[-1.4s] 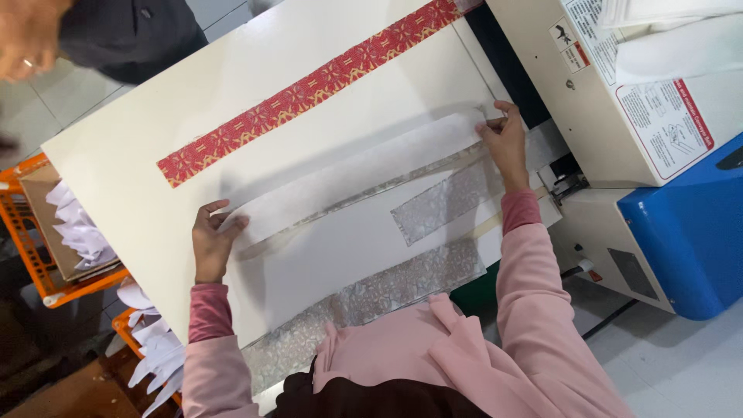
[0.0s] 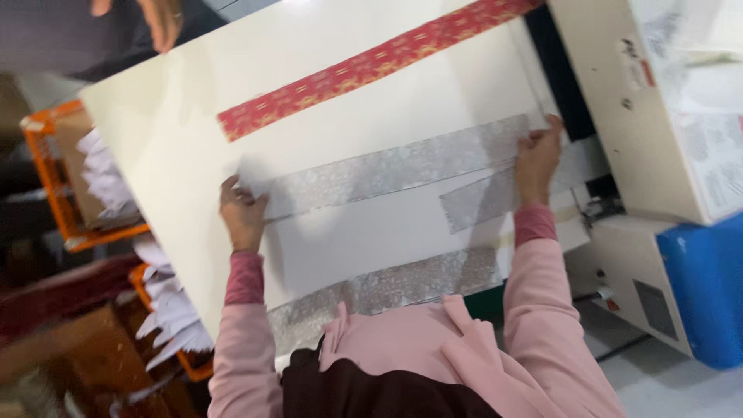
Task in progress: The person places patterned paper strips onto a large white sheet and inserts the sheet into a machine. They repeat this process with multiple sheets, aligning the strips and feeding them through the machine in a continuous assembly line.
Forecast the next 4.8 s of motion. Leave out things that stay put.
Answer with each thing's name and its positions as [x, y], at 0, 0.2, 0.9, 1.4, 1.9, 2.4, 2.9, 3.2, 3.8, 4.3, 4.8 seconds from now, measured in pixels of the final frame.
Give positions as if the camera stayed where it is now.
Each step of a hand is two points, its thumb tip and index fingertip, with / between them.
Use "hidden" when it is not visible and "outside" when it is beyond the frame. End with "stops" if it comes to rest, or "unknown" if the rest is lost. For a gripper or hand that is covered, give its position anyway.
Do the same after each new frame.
grey patterned strip: [392, 171] [392, 171] [392, 171] [362, 176] [387, 170] [397, 168] [413, 154] stops
translucent white strip: [392, 166] [401, 158] [381, 162] [359, 173] [387, 168] [397, 166] [414, 151] stops
grey patterned strip: [377, 290] [377, 290] [377, 290] [377, 290] [377, 290] [377, 290] [334, 304] [316, 305] [317, 255] [315, 248] [279, 285]
left hand: [267, 196]/[239, 176] [274, 188]/[243, 168] [257, 195]/[227, 179] [233, 207]/[212, 196] [300, 239]/[291, 217] [320, 237]/[311, 213] [345, 290]/[337, 283] [346, 297]/[347, 286] [222, 280]/[218, 273] [209, 273]/[171, 262] [481, 194]/[488, 177]
right hand: [522, 138]/[549, 112] [526, 133]/[549, 104] [509, 135]/[532, 110] [481, 148]/[496, 130] [434, 141]/[487, 125] [454, 133]/[505, 117] [411, 276]/[409, 249] [397, 292]/[387, 268] [430, 207]/[435, 201] [594, 104]/[624, 97] [611, 114]/[622, 115]

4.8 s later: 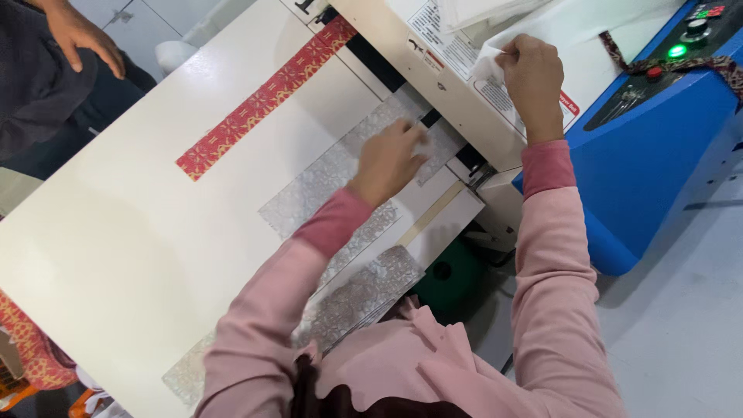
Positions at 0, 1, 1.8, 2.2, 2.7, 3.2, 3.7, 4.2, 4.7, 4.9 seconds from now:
grey patterned strip: [311, 281] [311, 281] [311, 281] [311, 281] [311, 281] [311, 281] [311, 281] [196, 347] [282, 267] [309, 234]
translucent white strip: [563, 23] [560, 27] [537, 68] [379, 193] [314, 273] [312, 270] [319, 241] [306, 268] [344, 233] [362, 214]
left hand: [422, 160]/[421, 143] [497, 44]/[491, 53] [477, 115]/[465, 123] [234, 307]/[234, 311] [221, 364]/[212, 365] [218, 357]/[202, 358] [221, 330]/[195, 333] [207, 360]/[196, 357] [285, 334]/[268, 317] [304, 318]/[286, 297]
right hand: [497, 55]/[506, 52] [515, 69]/[527, 76] outside [519, 64]/[515, 66] [398, 183]/[404, 166] [414, 178]/[422, 155] [416, 159]/[422, 139] [405, 180]/[410, 168] [398, 165]/[435, 134] [412, 148]/[453, 120]

